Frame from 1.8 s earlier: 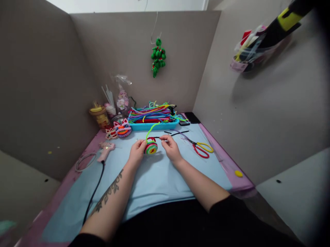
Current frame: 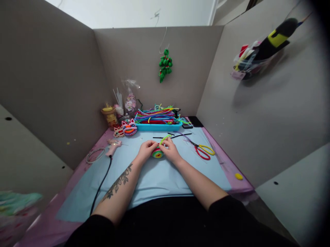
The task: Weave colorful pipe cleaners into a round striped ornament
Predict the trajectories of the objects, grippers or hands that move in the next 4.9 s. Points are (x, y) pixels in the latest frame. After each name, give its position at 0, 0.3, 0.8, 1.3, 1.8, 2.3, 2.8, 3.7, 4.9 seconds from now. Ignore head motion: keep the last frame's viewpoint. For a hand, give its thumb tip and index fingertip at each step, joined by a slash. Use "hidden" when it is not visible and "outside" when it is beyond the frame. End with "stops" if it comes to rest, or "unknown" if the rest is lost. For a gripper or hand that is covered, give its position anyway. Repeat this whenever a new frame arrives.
round striped pipe cleaner ornament: (157, 152) (157, 153) (157, 151) (156, 151) (158, 150) (157, 150) (157, 150) (161, 147) (161, 145)
left hand: (158, 144)/(157, 146) (159, 144)/(157, 146) (160, 146)/(157, 145) (158, 145)/(155, 142) (157, 146)/(154, 141) (156, 145)/(152, 140) (156, 144)/(153, 140) (157, 145)/(157, 147) (157, 142)/(157, 139)
right hand: (160, 145)/(161, 148) (160, 146)/(162, 148) (160, 145)/(160, 145) (159, 147)/(156, 142) (161, 145)/(156, 142) (160, 147)/(160, 147) (160, 146)/(157, 146) (165, 141)/(165, 141) (166, 139)/(167, 140)

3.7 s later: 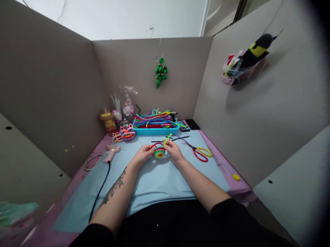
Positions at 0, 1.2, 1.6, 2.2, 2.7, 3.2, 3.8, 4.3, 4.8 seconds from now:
round striped pipe cleaner ornament: (159, 151) (160, 149) (153, 146) (154, 146) (154, 146) (152, 150) (152, 148) (148, 149) (158, 149)
left hand: (156, 149)/(156, 151) (155, 146)/(155, 143) (149, 142)/(152, 142) (151, 144)/(155, 142) (151, 144)/(154, 142) unknown
right hand: (164, 145)/(164, 145) (164, 143)/(166, 144) (159, 151)/(156, 146) (155, 151)/(154, 153) (155, 155)/(152, 155) (150, 160)/(149, 162) (153, 155)/(149, 154) (156, 155)/(153, 148) (160, 146)/(160, 143)

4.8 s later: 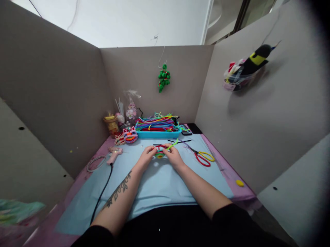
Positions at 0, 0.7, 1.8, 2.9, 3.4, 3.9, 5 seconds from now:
left hand: (157, 148)/(158, 150) (160, 152)/(159, 154) (159, 150)/(159, 149) (159, 150)/(160, 151) (162, 154)/(160, 152) (162, 157)/(161, 152) (160, 152)/(156, 148)
right hand: (163, 149)/(162, 146) (165, 148)/(164, 148) (165, 151)/(163, 146) (157, 160)/(153, 160) (165, 149)/(164, 150) (165, 149)/(165, 152) (165, 150)/(165, 145)

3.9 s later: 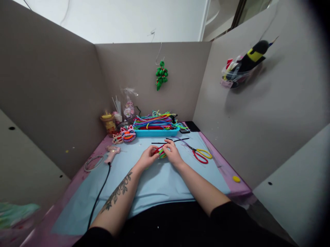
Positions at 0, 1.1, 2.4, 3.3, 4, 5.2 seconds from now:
left hand: (160, 155)/(159, 150) (158, 151)/(154, 146) (158, 155)/(157, 148) (158, 152)/(156, 152) (154, 149)/(154, 147) (156, 152)/(157, 148)
right hand: (163, 147)/(163, 150) (163, 148)/(163, 143) (161, 156)/(160, 157) (164, 150)/(162, 150) (162, 150)/(161, 150) (161, 151)/(160, 153)

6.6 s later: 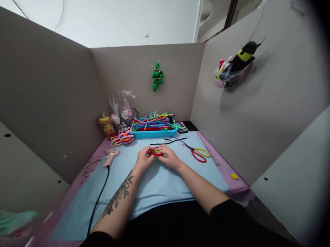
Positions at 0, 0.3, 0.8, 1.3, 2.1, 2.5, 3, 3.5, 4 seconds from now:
round striped pipe cleaner ornament: (158, 153) (157, 152) (157, 152) (157, 153) (152, 147) (153, 150) (154, 150) (155, 156) (160, 150)
left hand: (153, 154)/(154, 152) (156, 156)/(155, 153) (157, 156)/(156, 155) (156, 156)/(157, 155) (153, 151)/(153, 151) (154, 151)/(153, 152) (153, 148)/(153, 150) (154, 151)/(155, 153) (157, 153)/(155, 154)
right hand: (157, 157)/(156, 157) (158, 154)/(157, 155) (160, 153)/(159, 154) (159, 154)/(159, 150) (159, 152)/(159, 154) (164, 151)/(166, 152) (153, 161)/(155, 163) (160, 149)/(159, 146) (159, 150)/(161, 152)

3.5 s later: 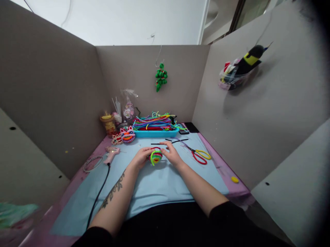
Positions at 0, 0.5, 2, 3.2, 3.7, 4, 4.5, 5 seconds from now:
round striped pipe cleaner ornament: (156, 156) (161, 150) (161, 154) (164, 162) (159, 149) (160, 150) (154, 146) (159, 147)
left hand: (155, 150)/(156, 152) (158, 152)/(156, 154) (156, 151)/(155, 153) (159, 160)/(159, 162) (154, 150)/(154, 151) (154, 150)/(154, 151) (149, 145)/(150, 145) (154, 148)/(157, 146)
right hand: (161, 149)/(160, 146) (160, 150)/(162, 152) (162, 152)/(162, 152) (165, 156)/(164, 155) (166, 147)/(164, 144) (166, 148)/(164, 145) (163, 149)/(161, 141) (157, 155)/(163, 139)

